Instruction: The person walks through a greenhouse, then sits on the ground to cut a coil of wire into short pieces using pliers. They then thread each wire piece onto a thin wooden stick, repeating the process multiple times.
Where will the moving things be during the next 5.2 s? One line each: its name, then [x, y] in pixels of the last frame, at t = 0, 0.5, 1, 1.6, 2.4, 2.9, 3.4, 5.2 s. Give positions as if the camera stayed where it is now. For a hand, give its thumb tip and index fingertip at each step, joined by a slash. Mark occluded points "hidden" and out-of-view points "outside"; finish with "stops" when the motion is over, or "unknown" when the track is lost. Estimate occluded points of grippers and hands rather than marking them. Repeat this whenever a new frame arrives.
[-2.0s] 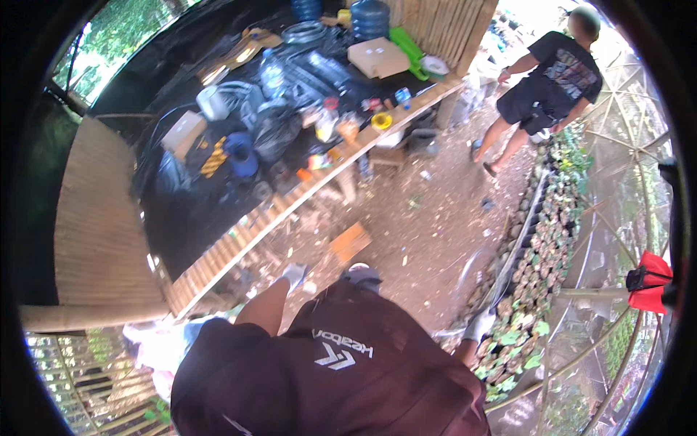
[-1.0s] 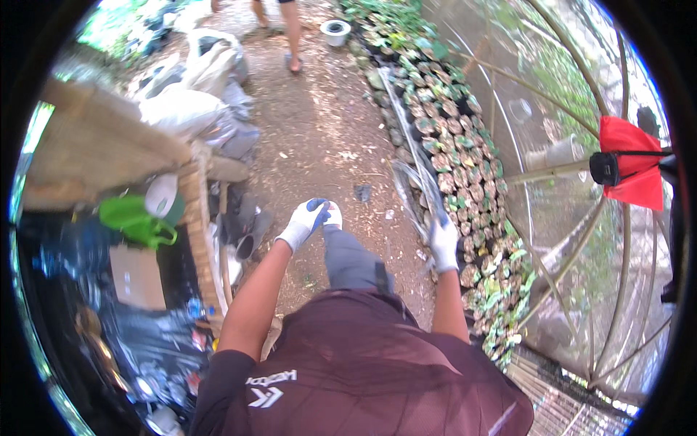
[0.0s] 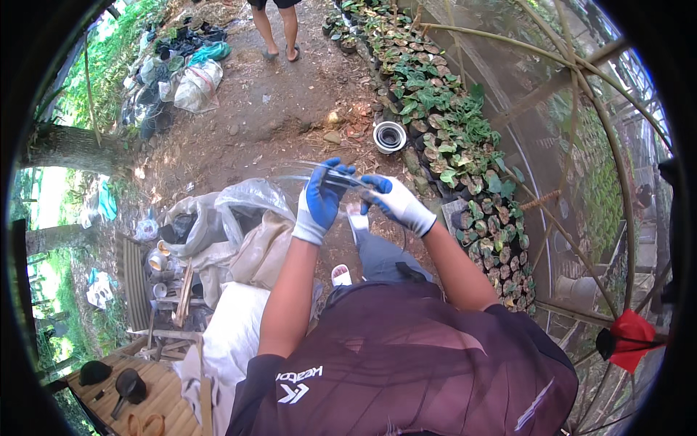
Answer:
coil of silver wire: [343, 194] [303, 58] [307, 1] outside outside outside outside outside
bundle of cut wire pieces: [343, 178] [310, 39] outside outside outside outside outside outside
left hand: [320, 167]/[335, 159] [277, 51]/[292, 43] outside outside outside outside outside outside
right hand: [361, 191]/[355, 180] [328, 45]/[315, 49] outside outside outside outside outside outside

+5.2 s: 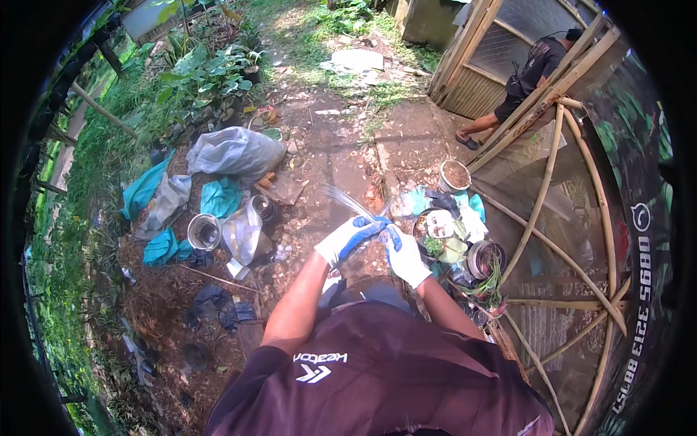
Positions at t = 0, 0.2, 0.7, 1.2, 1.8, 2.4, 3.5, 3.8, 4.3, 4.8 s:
coil of silver wire: [368, 227] [388, 190] [424, 74] [471, 66] [506, 82] [539, 115] [572, 140] [587, 160] [604, 189] [602, 208]
bundle of cut wire pieces: [354, 205] [376, 163] [419, 61] [466, 57] [510, 77] [549, 107] [581, 140] [594, 157] [611, 189] [612, 208]
left hand: [378, 232]/[384, 232] [413, 178]/[416, 184] [433, 78]/[434, 82] [469, 69]/[470, 73] [509, 83]/[508, 86] [550, 111]/[549, 114] [580, 141]/[579, 143] [593, 161]/[593, 162] [611, 190]/[609, 193] [612, 210]/[610, 212]
right hand: [386, 239]/[385, 232] [413, 201]/[415, 193] [434, 92]/[436, 88] [518, 74]/[526, 70] [561, 96]/[571, 87] [535, 88]/[536, 98] [564, 176]/[562, 182] [561, 186]/[557, 189] [548, 172]/[544, 172] [549, 178]/[546, 177]

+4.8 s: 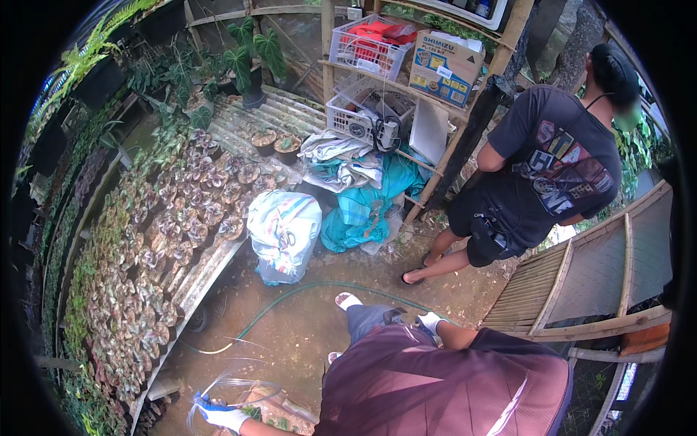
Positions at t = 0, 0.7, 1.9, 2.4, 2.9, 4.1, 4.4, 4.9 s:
coil of silver wire: [234, 387] [198, 321] [195, 358] [190, 370] [159, 422] outside outside hidden
bundle of cut wire pieces: [196, 409] hidden [168, 401] [174, 380] outside outside hidden hidden
pliers with gray handles: hidden hidden [310, 144] [188, 351] outside [118, 423] [119, 423] outside
left hand: [194, 398]/[198, 393] [149, 347]/[149, 348] [167, 385]/[173, 381] [185, 369]/[183, 361] outside outside unknown
right hand: [414, 317]/[415, 323] [395, 67]/[398, 63] [319, 145]/[311, 141] [188, 325]/[187, 329] outside [121, 427]/[119, 423] [122, 426]/[119, 422] outside

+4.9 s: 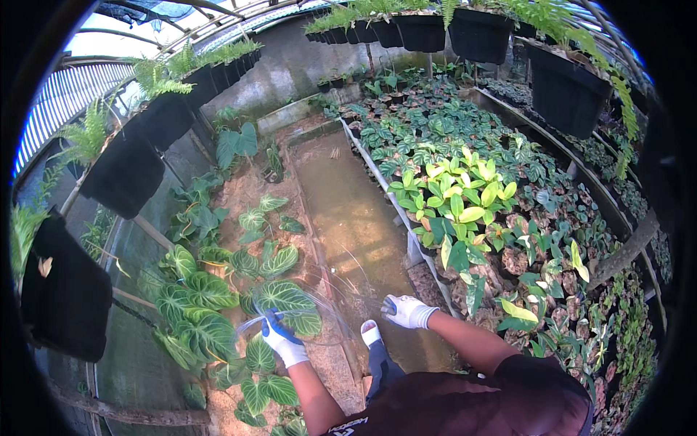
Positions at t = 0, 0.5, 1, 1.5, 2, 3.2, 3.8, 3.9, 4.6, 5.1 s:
coil of silver wire: [316, 311] [288, 250] [285, 189] [289, 159] [288, 130] [335, 116] [318, 144] [322, 150] [327, 160] [321, 169]
bundle of cut wire pieces: [253, 322] [253, 196] [261, 142] [267, 115] [276, 91] [317, 81] [288, 110] [281, 115] [273, 128] [275, 131]
pliers with gray handles: [389, 307] [429, 270] [371, 157] [361, 151] hidden [306, 88] [282, 110] [276, 113] [270, 121] [272, 126]
left hand: [266, 310]/[273, 310] [265, 193]/[269, 196] [266, 137]/[268, 141] [269, 112]/[272, 114] [282, 91]/[284, 93] [309, 87]/[309, 88] [303, 105]/[308, 106] [309, 114]/[311, 116] [312, 125]/[313, 128] [296, 110]/[300, 112]
right hand: [388, 314]/[392, 302] [419, 267]/[433, 271] [365, 160]/[376, 162] [358, 151]/[363, 155] [349, 156]/[347, 159] [304, 88]/[306, 89] [282, 108]/[282, 109] [279, 111]/[278, 113] [274, 120]/[274, 121] [275, 124]/[275, 125]

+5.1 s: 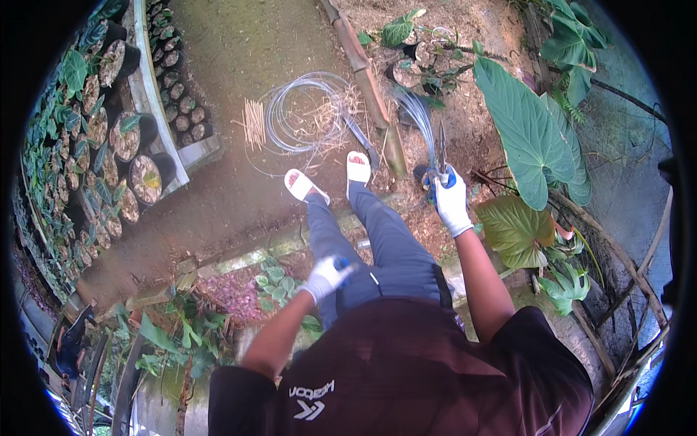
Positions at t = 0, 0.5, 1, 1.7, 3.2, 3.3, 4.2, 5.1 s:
bundle of cut wire pieces: [423, 125] [362, 100] [302, 85] [278, 124] [265, 118] [267, 119] [275, 100] [238, 132]
pliers with gray handles: [442, 161] [385, 130] [319, 98] [303, 126] [302, 118] [301, 120] [314, 117] [252, 139]
left hand: [353, 268]/[343, 262] [365, 302]/[358, 285] [300, 120]/[295, 115] [290, 134]/[289, 123] [274, 122]/[280, 116] [277, 124]/[283, 117] [286, 114]/[291, 113] [248, 145]/[254, 137]
right hand: [430, 173]/[430, 171] [379, 146]/[378, 139] [316, 112]/[317, 111] [305, 142]/[307, 142] [303, 131]/[305, 131] [302, 133]/[305, 133] [305, 125]/[295, 121] [299, 161]/[290, 135]

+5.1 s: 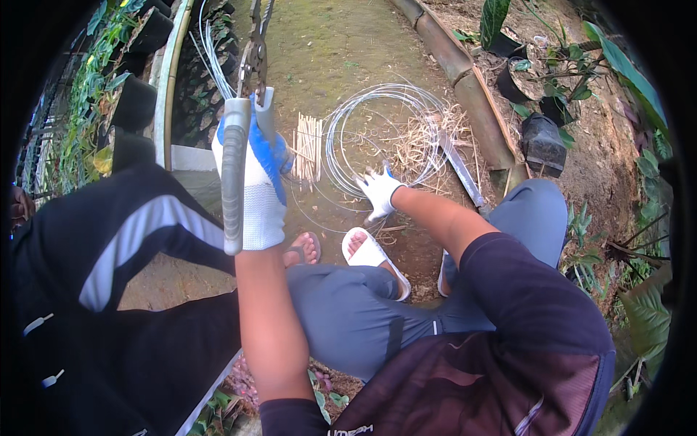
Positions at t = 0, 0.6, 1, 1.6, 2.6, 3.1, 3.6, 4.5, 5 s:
coil of silver wire: [387, 142] [383, 160] [385, 132] [467, 86] [522, 60] [647, 160] [563, 183] [610, 223] [610, 223]
bundle of cut wire pieces: [218, 74] [243, 54] [220, 74] [233, 67] [205, 73] [208, 73] [238, 78] [251, 78] [256, 68]
pliers with gray handles: [248, 98] [276, 84] [227, 118] [269, 94] [223, 131] [216, 124] [277, 105] [282, 87] [318, 94]
left hand: [232, 104]/[260, 103] [268, 88]/[292, 88] [243, 95]/[257, 82] [258, 98]/[274, 106] [226, 106]/[242, 111] [225, 105]/[233, 100] [256, 102]/[266, 109] [272, 89]/[283, 112] [294, 89]/[310, 89]
right hand: [369, 218]/[359, 176] [397, 202]/[398, 196] [409, 118]/[424, 118] [482, 53]/[489, 68] [530, 36]/[527, 30] [671, 220]/[667, 204] [594, 230]/[590, 227] unknown

